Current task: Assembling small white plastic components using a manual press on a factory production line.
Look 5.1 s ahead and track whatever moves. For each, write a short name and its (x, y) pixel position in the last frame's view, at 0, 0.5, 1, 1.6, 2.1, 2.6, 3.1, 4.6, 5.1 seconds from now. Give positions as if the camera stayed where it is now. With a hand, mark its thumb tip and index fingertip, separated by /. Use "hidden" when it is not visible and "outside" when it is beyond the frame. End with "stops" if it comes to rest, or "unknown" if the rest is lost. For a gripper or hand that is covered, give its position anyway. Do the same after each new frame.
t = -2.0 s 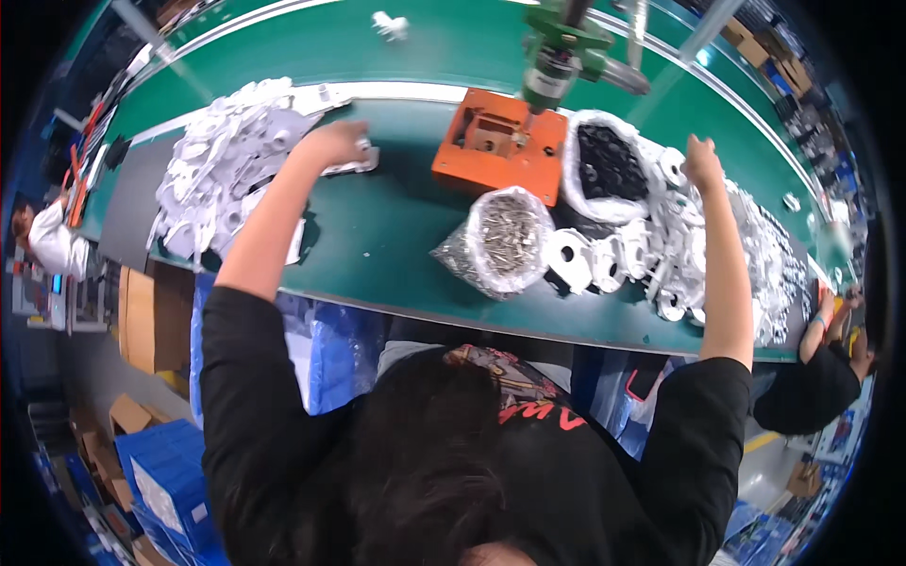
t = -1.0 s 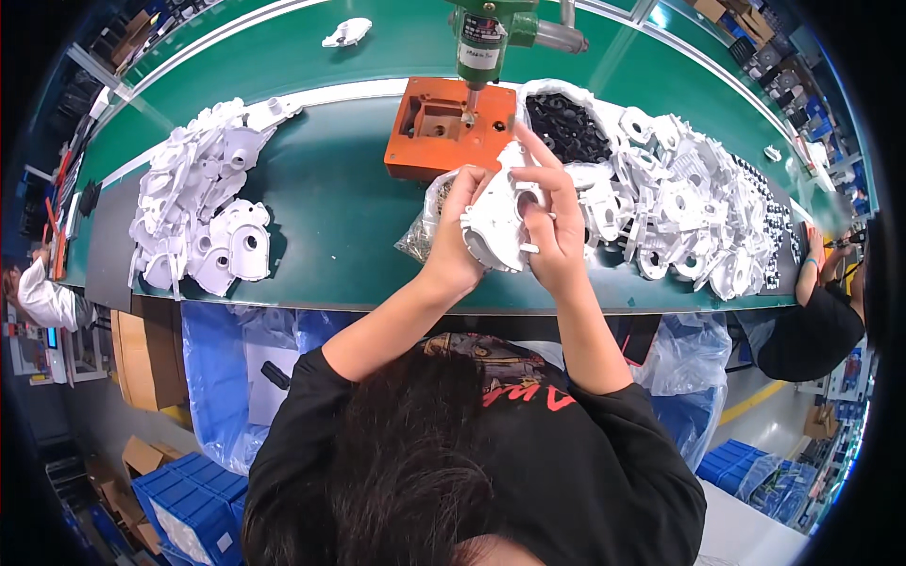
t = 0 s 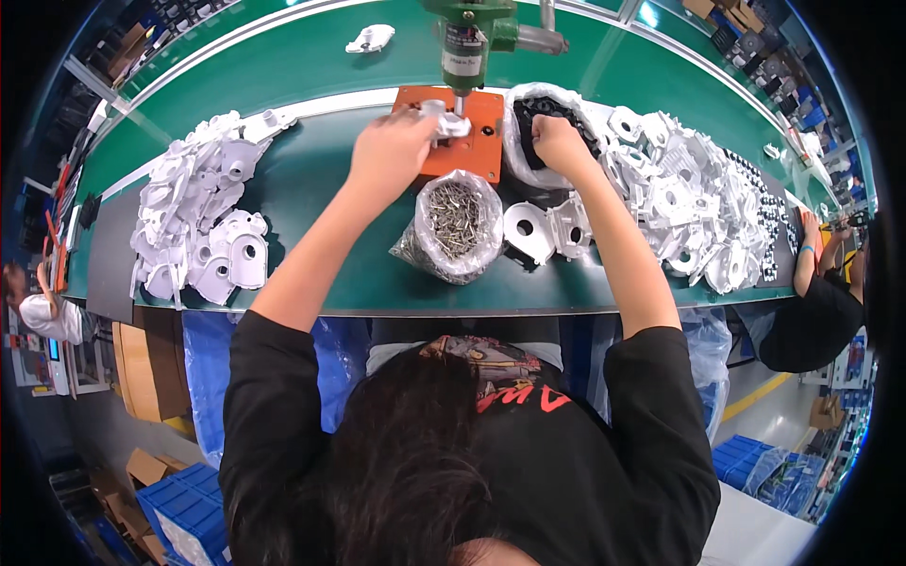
white plastic housing with tube socket: (442, 123) (442, 123) (439, 120) (447, 124) (448, 123) (450, 122) (453, 120) (466, 122) (437, 124)
small black plastic cap: hidden (488, 115) (457, 119) (450, 124) stops
metal press lever: (548, 13) (548, 13) hidden hidden hidden hidden hidden (620, 1) (575, 104)
left hand: (423, 138)/(423, 125) (442, 137)/(434, 132) (440, 139)/(432, 136) (438, 140)/(434, 136) (439, 138)/(436, 132) (440, 140)/(436, 133) (440, 138)/(437, 132) (427, 146)/(424, 141) (434, 140)/(430, 133)
right hand: (539, 137)/(537, 132) (494, 111)/(492, 104) (460, 131)/(460, 122) (459, 208)/(459, 201) (456, 217)/(452, 208) (453, 218)/(455, 213) (477, 128)/(479, 129) outside (583, 236)/(593, 214)

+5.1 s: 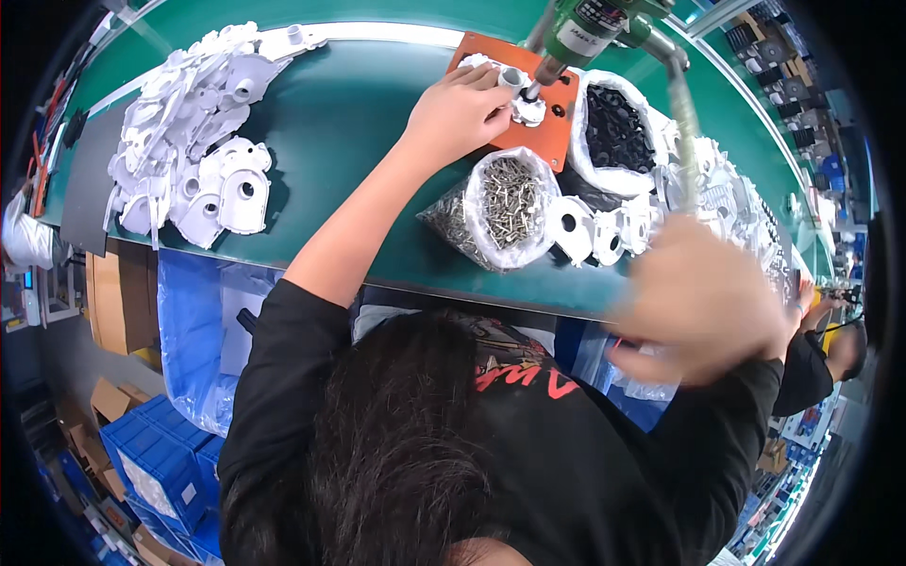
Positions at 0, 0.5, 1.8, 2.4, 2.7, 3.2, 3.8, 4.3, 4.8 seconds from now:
white plastic housing with tube socket: (511, 86) (543, 110) (655, 92) stops
small black plastic cap: (528, 96) (550, 103) hidden hidden hidden hidden hidden hidden hidden
metal press lever: (685, 141) hidden (700, 4) hidden hidden hidden hidden hidden hidden
white plastic housing with tube socket: (245, 188) (245, 188) (258, 174) (291, 161) (370, 176) (555, 204) (571, 214) (571, 218) (556, 107)
white plastic cover with round hole: hidden hidden (704, 165) (724, 160) (737, 140) (569, 212) (570, 236) (559, 228) hidden
left hand: (513, 107)/(511, 98) (522, 112)/(515, 82) (277, 170)/(234, 142) (300, 161)/(266, 134) (344, 146)/(335, 113) (536, 220)/(539, 190) (550, 243)/(535, 197) (530, 234)/(526, 200) (514, 100)/(523, 91)

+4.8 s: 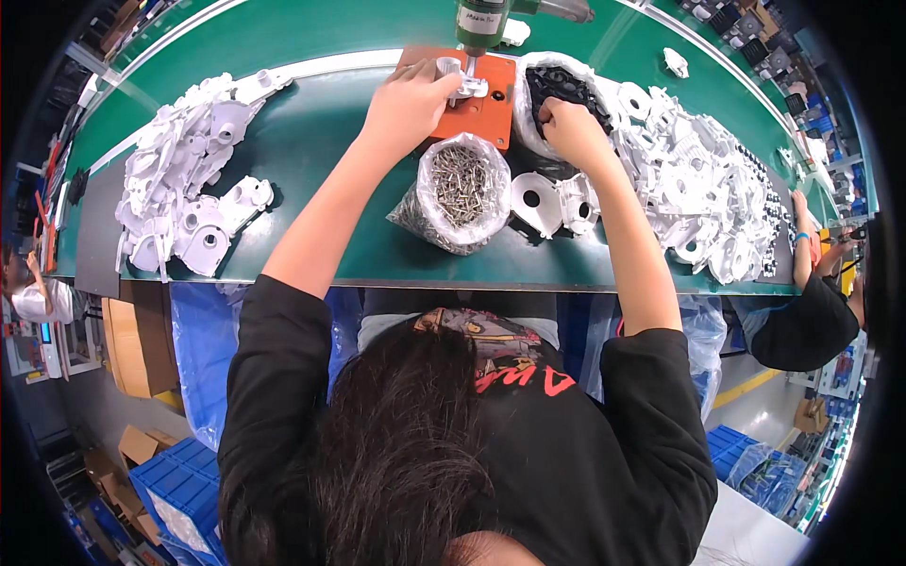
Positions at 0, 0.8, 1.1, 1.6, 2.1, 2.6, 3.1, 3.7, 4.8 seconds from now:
small black plastic cap: hidden hidden (536, 110) (480, 79) (469, 87) (459, 86) stops
left hand: (438, 95)/(443, 85) (444, 100)/(439, 91) (441, 108)/(438, 96) (465, 121)/(455, 92) stops
right hand: (548, 124)/(544, 115) (548, 128)/(549, 122) (545, 117)/(541, 107) (487, 73)/(487, 54) (488, 95)/(486, 69) (482, 166)/(482, 158) (480, 180)/(482, 174) (499, 90)/(501, 95) (476, 83)/(496, 83)

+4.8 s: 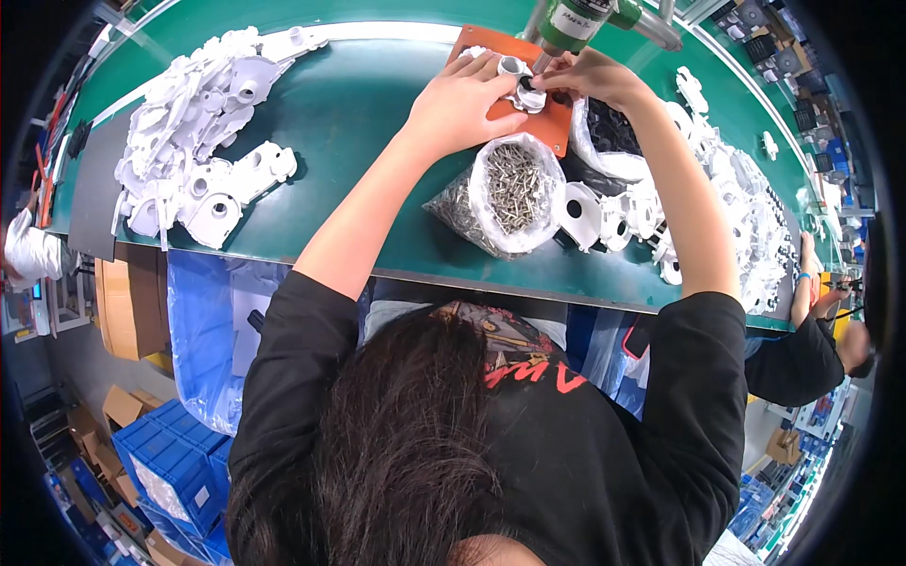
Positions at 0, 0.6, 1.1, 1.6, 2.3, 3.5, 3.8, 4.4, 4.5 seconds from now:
metal press lever: hidden outside (667, 132) (674, 13) (674, 13) hidden hidden hidden hidden
white plastic housing with tube socket: (511, 78) (489, 74) (514, 81) (515, 77) outside outside hidden hidden hidden
small metal pin: (532, 82) (507, 79) (519, 79) (531, 80) hidden hidden hidden hidden hidden
white plastic housing with tube socket: (234, 194) (234, 194) (234, 194) (234, 194) (234, 194) (666, 224) (658, 219) (618, 179) (596, 177)
white plastic cover with round hole: (578, 214) (578, 214) (578, 214) (578, 214) (572, 206) (547, 218) (544, 211) (524, 200) (519, 198)
left hand: (519, 117)/(507, 88) (511, 114)/(499, 84) (516, 118)/(509, 88) (512, 81)/(511, 42) (426, 6)/outside (528, 215)/(552, 131) (527, 219)/(552, 142) (490, 148)/(522, 130) (481, 140)/(512, 131)

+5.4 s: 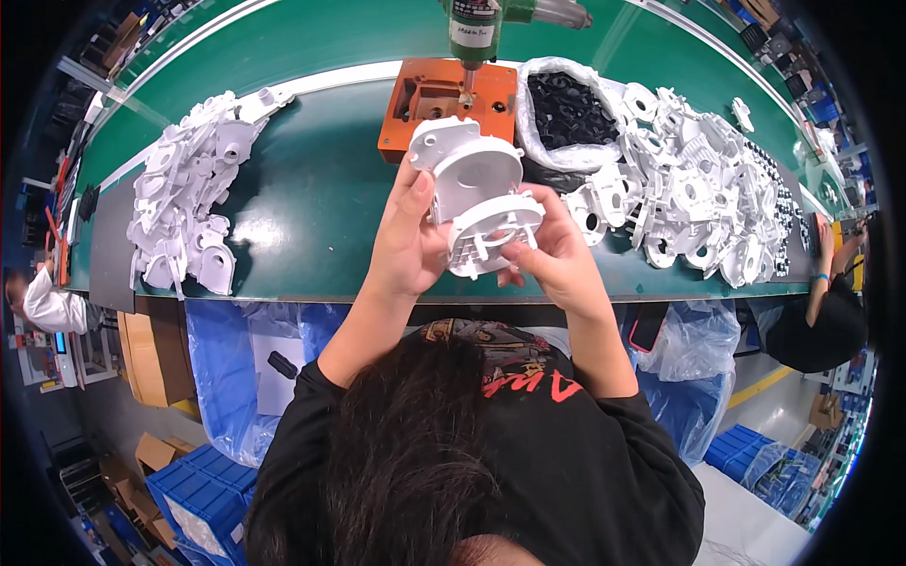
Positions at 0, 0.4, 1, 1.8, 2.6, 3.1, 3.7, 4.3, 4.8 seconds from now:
white plastic housing with tube socket: (467, 170) (500, 186) (517, 187) (450, 94) (446, 92) (447, 96) stops
white plastic cover with round hole: (494, 233) (515, 219) (516, 214) hidden hidden hidden hidden hidden hidden
small black plastic cap: hidden hidden hidden hidden (506, 106) (500, 109) (477, 100) stops
left hand: (421, 172)/(445, 138) (465, 204)/(475, 183) (488, 235)/(477, 210) (441, 109)/(435, 99) (430, 111)/(435, 104) (427, 116)/(431, 108) (441, 131)/(427, 118) (458, 136)/(434, 117) (451, 125)/(442, 114)
right hand: (503, 247)/(506, 189) (517, 236)/(524, 170) (511, 232)/(514, 203) (556, 123)/(555, 116) (518, 104)/(524, 99) (508, 107)/(512, 103) (486, 94)/(487, 95) (471, 98)/(477, 97) (486, 96)/(495, 88)

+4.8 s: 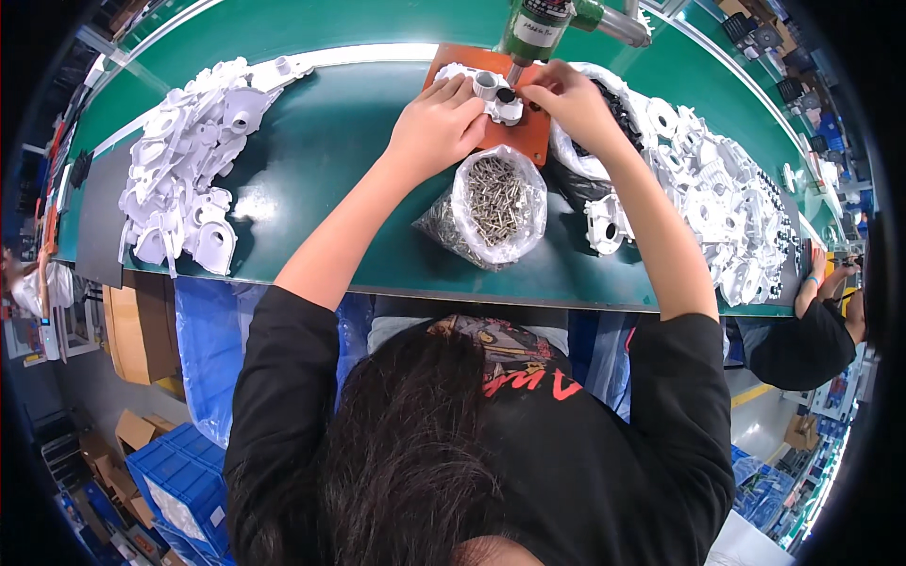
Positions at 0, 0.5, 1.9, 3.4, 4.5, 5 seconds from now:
metal press lever: hidden hidden (629, 2) (629, 2) hidden (658, 9)
right hand: (521, 93)/(529, 86) (496, 192)/(495, 178) (509, 89)/(512, 88) (570, 65)/(560, 59) unknown

